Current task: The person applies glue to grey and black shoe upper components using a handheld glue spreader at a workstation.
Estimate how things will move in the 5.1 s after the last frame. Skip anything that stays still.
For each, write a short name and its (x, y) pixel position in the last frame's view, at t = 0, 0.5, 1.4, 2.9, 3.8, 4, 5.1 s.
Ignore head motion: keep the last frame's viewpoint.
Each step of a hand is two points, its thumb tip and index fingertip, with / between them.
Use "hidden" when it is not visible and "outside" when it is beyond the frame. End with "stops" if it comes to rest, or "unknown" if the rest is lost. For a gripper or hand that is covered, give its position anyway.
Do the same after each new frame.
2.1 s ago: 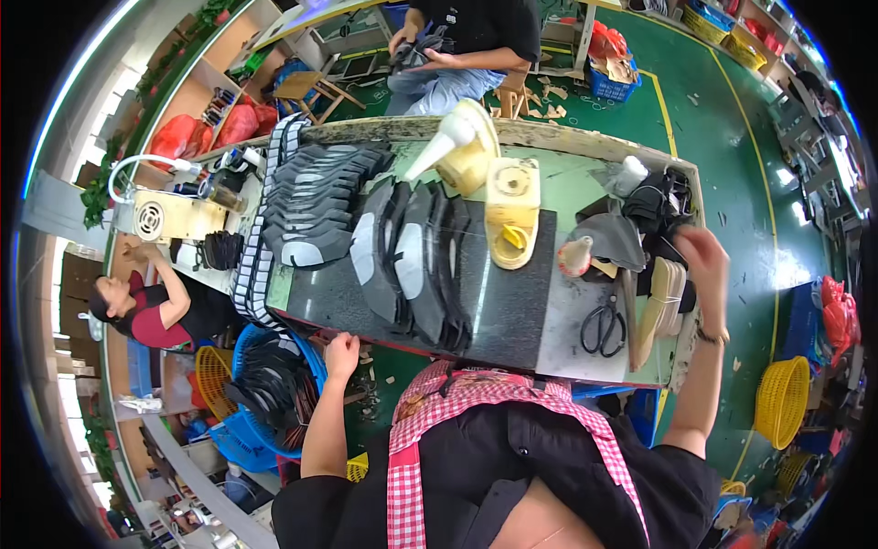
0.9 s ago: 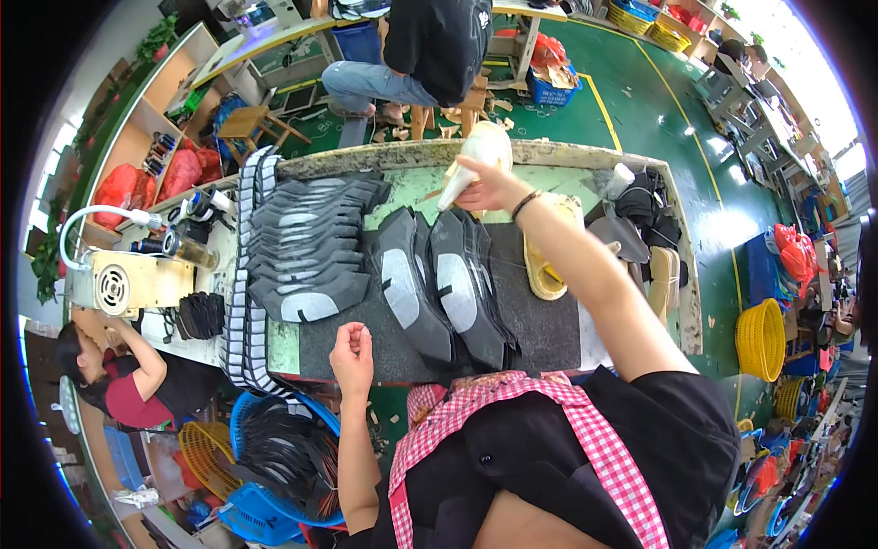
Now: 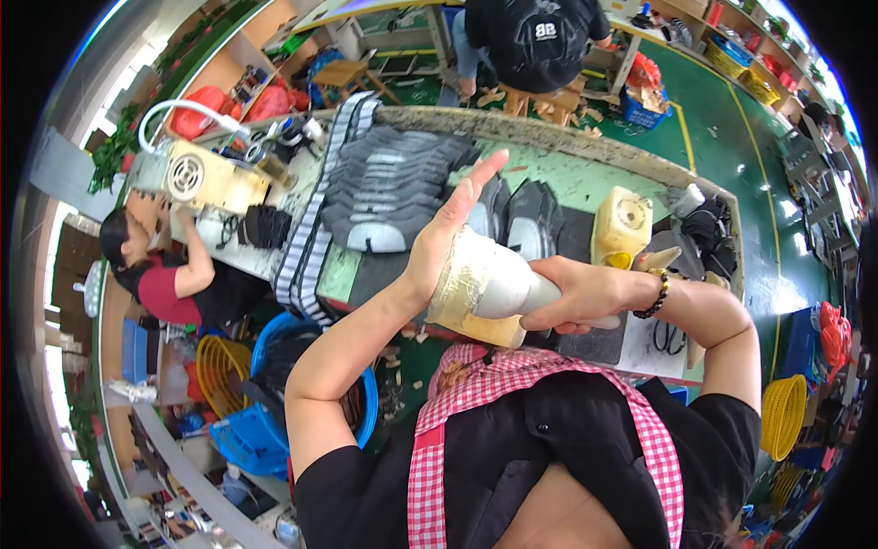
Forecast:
cream glue container with white spout: (491, 288) (452, 326) (734, 356) (727, 349) stops
yellow glue spreader: (619, 259) (619, 259) (619, 259) (619, 259) (517, 217) (509, 209) (490, 217)
grey and black shoe upper: (480, 217) (480, 217) (480, 217) (480, 217) (479, 245) (480, 250) (410, 262)
left hand: (467, 183)/(502, 160) (401, 249)/(436, 201) (548, 232)/(549, 219) (492, 285)/(485, 284) (474, 241)/(462, 235) (475, 249)/(467, 243) (440, 298)/(424, 271)
right hand: (530, 328)/(521, 307) (500, 360)/(493, 339) (733, 380)/(735, 375) (696, 342)/(711, 327) (535, 209)/(530, 211) (513, 215)/(512, 209) (494, 217)/(493, 214)

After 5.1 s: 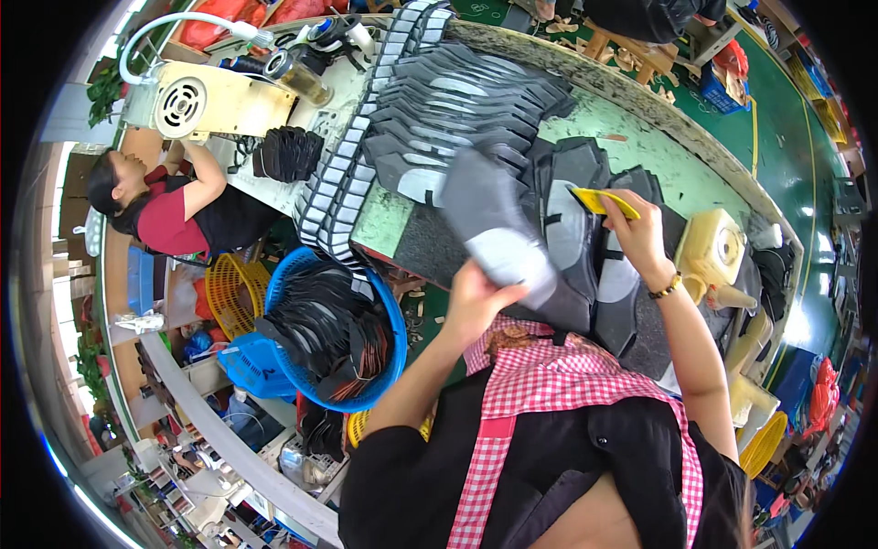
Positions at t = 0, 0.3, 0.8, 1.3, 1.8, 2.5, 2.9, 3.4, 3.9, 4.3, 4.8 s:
yellow glue spreader: (604, 202) (626, 205) (698, 291) (613, 175) (611, 274) (630, 157) (617, 192) (726, 263) (706, 310) (599, 184) (606, 263)
grey and black shoe upper: (505, 244) (433, 196) stops
grey and black shoe upper: (569, 226) (569, 226) (605, 230) (588, 229) (575, 224) (557, 228) (438, 255) (426, 207) stops
grey and black shoe upper: hidden hidden hidden hidden hidden hidden (581, 224) (567, 217) (549, 225) (566, 229) (561, 227)
left hand: (526, 288)/(510, 246) (420, 202)/(412, 191) (571, 230)/(553, 217) (570, 216)/(554, 197) (561, 210)/(551, 192) (551, 232)/(542, 206) (430, 262)/(415, 240) (559, 239)/(545, 226) (536, 241)/(522, 214) (558, 220)/(537, 201) (550, 217)/(542, 200)
right hand: (606, 201)/(603, 194) (628, 203)/(623, 198) (695, 302)/(702, 290) (615, 177)/(612, 167) (612, 297)/(609, 282) (631, 149)/(627, 157) (615, 188)/(615, 184) (736, 257)/(730, 250) (709, 310)/(708, 302) (599, 186)/(600, 174) (606, 287)/(605, 269)

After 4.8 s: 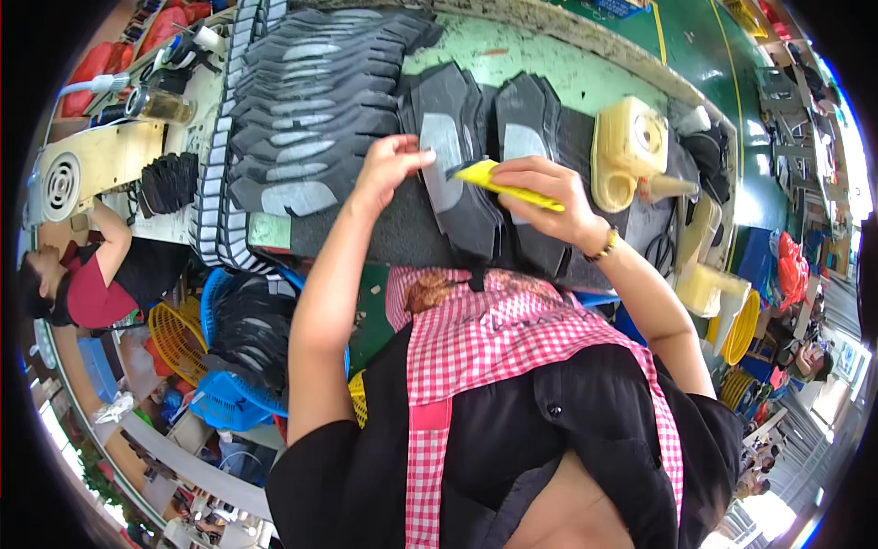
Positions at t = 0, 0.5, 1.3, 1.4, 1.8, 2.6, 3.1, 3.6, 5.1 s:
yellow glue spreader: (502, 183) (482, 113) (487, 113) (497, 108) (636, 191) (475, 85) (525, 242) (476, 102) (363, 147)
grey and black shoe upper: (447, 161) (446, 160) (300, 230) (308, 200) stops
grey and black shoe upper: hidden hidden (460, 160) (460, 160) (442, 158) (450, 164) (448, 158) (446, 163) (289, 237)
left hand: (433, 154)/(422, 140) (429, 153)/(423, 140) (297, 237)/(287, 219) (300, 215)/(294, 211) (451, 180)/(416, 156) (442, 162)/(431, 149) (438, 148)/(434, 142) (439, 167)/(440, 151) (281, 251)/(265, 232)
right hand: (511, 208)/(503, 190) (487, 114)/(482, 107) (486, 111)/(486, 107) (498, 106)/(495, 100) (638, 188)/(639, 182) (487, 90)/(471, 84) (534, 249)/(514, 239) (476, 95)/(476, 93) (371, 162)/(377, 158)

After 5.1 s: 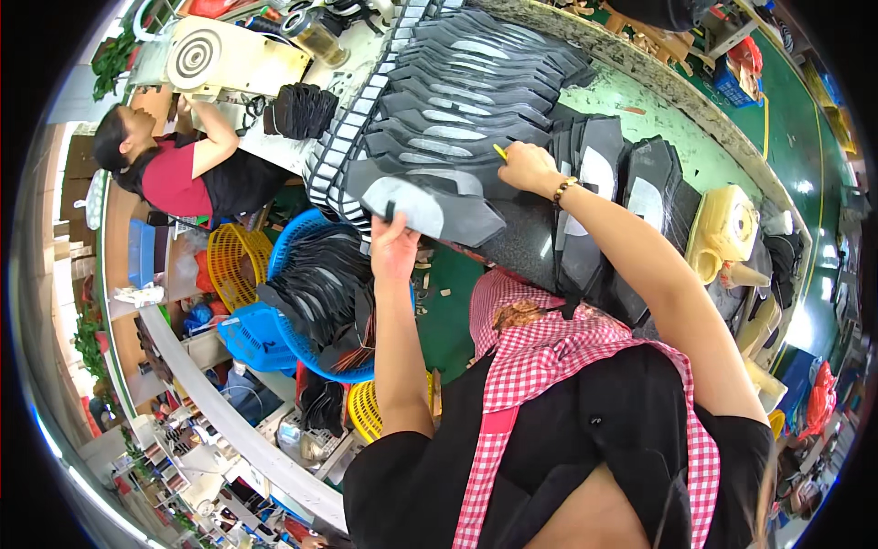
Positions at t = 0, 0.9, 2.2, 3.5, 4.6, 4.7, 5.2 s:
yellow glue spreader: (502, 152) (670, 188) (676, 204) (675, 216) (704, 264) (710, 280) (661, 279)
grey and black shoe upper: (413, 205) (455, 184) stops
grey and black shoe upper: (648, 200) (648, 200) (643, 233) (631, 216) (451, 214) stops
left hand: (399, 214)/(388, 192) (433, 223)/(413, 227) (633, 227)/(610, 212) (644, 257)/(636, 230) (637, 227)/(618, 191) (629, 232)/(613, 197) (620, 233)/(607, 203)
right hand: (506, 169)/(510, 167) (670, 183)/(661, 171) (677, 206)/(676, 201) (685, 215)/(680, 212) (703, 271)/(708, 259) (708, 282)/(710, 270) (660, 291)/(662, 279)

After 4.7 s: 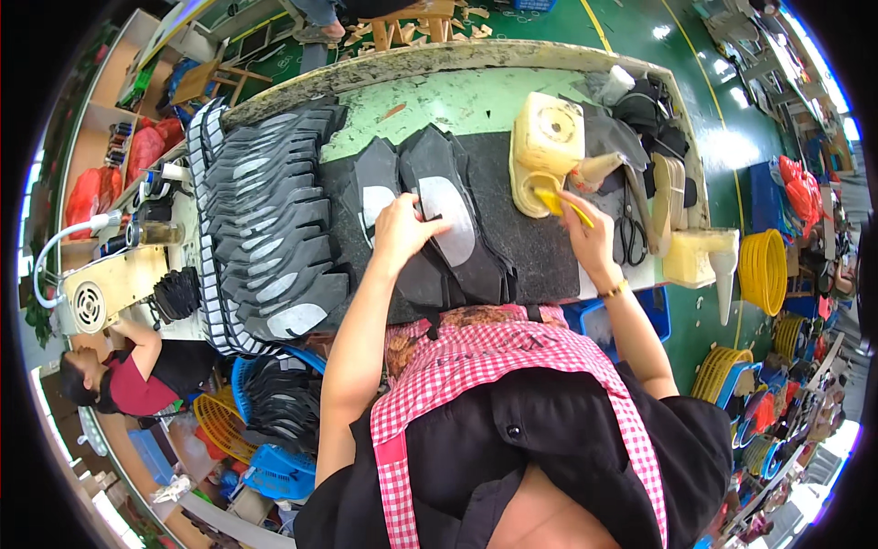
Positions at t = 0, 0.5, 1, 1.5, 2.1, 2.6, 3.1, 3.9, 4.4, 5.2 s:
yellow glue spreader: (561, 203) (498, 245) (507, 258) (496, 175) (496, 178) (556, 182) (464, 151) (499, 219) (469, 145) (558, 162)
grey and black shoe upper: (450, 220) (450, 219) (451, 218) (448, 214) (301, 352) (299, 325) (299, 325) (299, 325) (299, 325) hidden
grey and black shoe upper: hidden hidden hidden hidden (440, 225) (440, 225) (447, 223) (449, 219) (431, 229) (323, 319)
left hand: (446, 224)/(417, 202) (445, 228)/(420, 210) (440, 217)/(421, 215) (444, 220)/(424, 210) (298, 357)/(287, 348) (353, 275)/(322, 265) (445, 222)/(413, 213) (445, 222)/(411, 223) (453, 238)/(439, 225) (314, 337)/(338, 332)
right hand: (560, 207)/(555, 194) (508, 255)/(496, 245) (511, 268)/(505, 258) (498, 167)/(494, 165) (498, 173)/(497, 172) (557, 184)/(558, 175) (465, 152)/(462, 146) (502, 215)/(497, 214) (469, 140)/(466, 141) (559, 150)/(554, 150)

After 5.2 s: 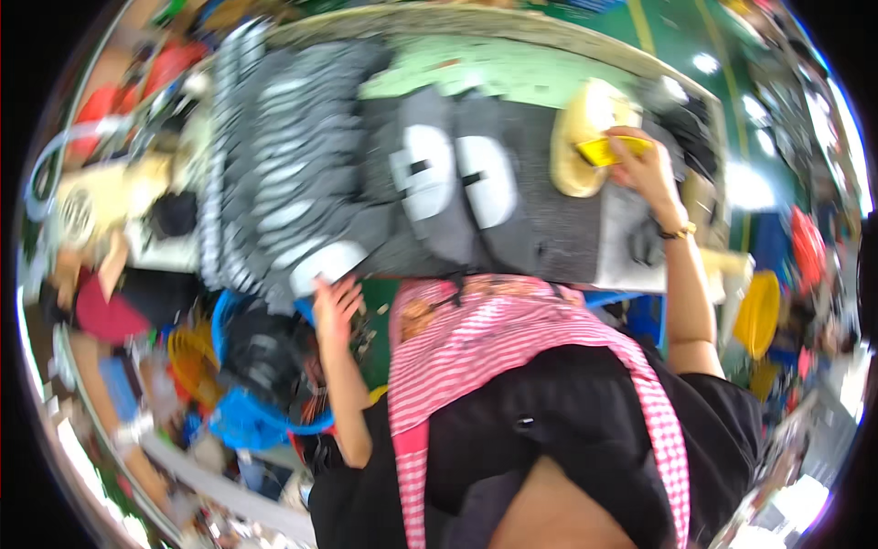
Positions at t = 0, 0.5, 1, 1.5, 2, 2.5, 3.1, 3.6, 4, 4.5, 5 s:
yellow glue spreader: (610, 150) (578, 188) (561, 224) (548, 176) (538, 154) (621, 160) (506, 124) (534, 184) (593, 189) (534, 152) (548, 167)
grey and black shoe upper: (491, 181) (486, 183) (484, 185) (488, 176) (378, 302) (331, 270) stops
grey and black shoe upper: hidden hidden hidden hidden (491, 178) (491, 178) (494, 182) (492, 180) (491, 182) (493, 177) (424, 272)
left hand: (315, 280)/(341, 279) (476, 183)/(454, 169) (481, 186)/(453, 180) (488, 179)/(457, 162) (383, 311)/(365, 294) (376, 283)/(373, 294) (479, 180)/(456, 172) (474, 178)/(453, 166) (472, 174)/(450, 166) (476, 174)/(457, 171) (449, 285)/(445, 272)
right hand: (615, 139)/(608, 137) (587, 181)/(576, 177) (561, 237)/(551, 221) (550, 174)/(544, 168) (537, 151)/(532, 148) (618, 151)/(612, 146) (514, 127)/(506, 117) (538, 195)/(537, 182) (594, 189)/(596, 183) (542, 152)/(535, 151) (550, 164)/(545, 163)

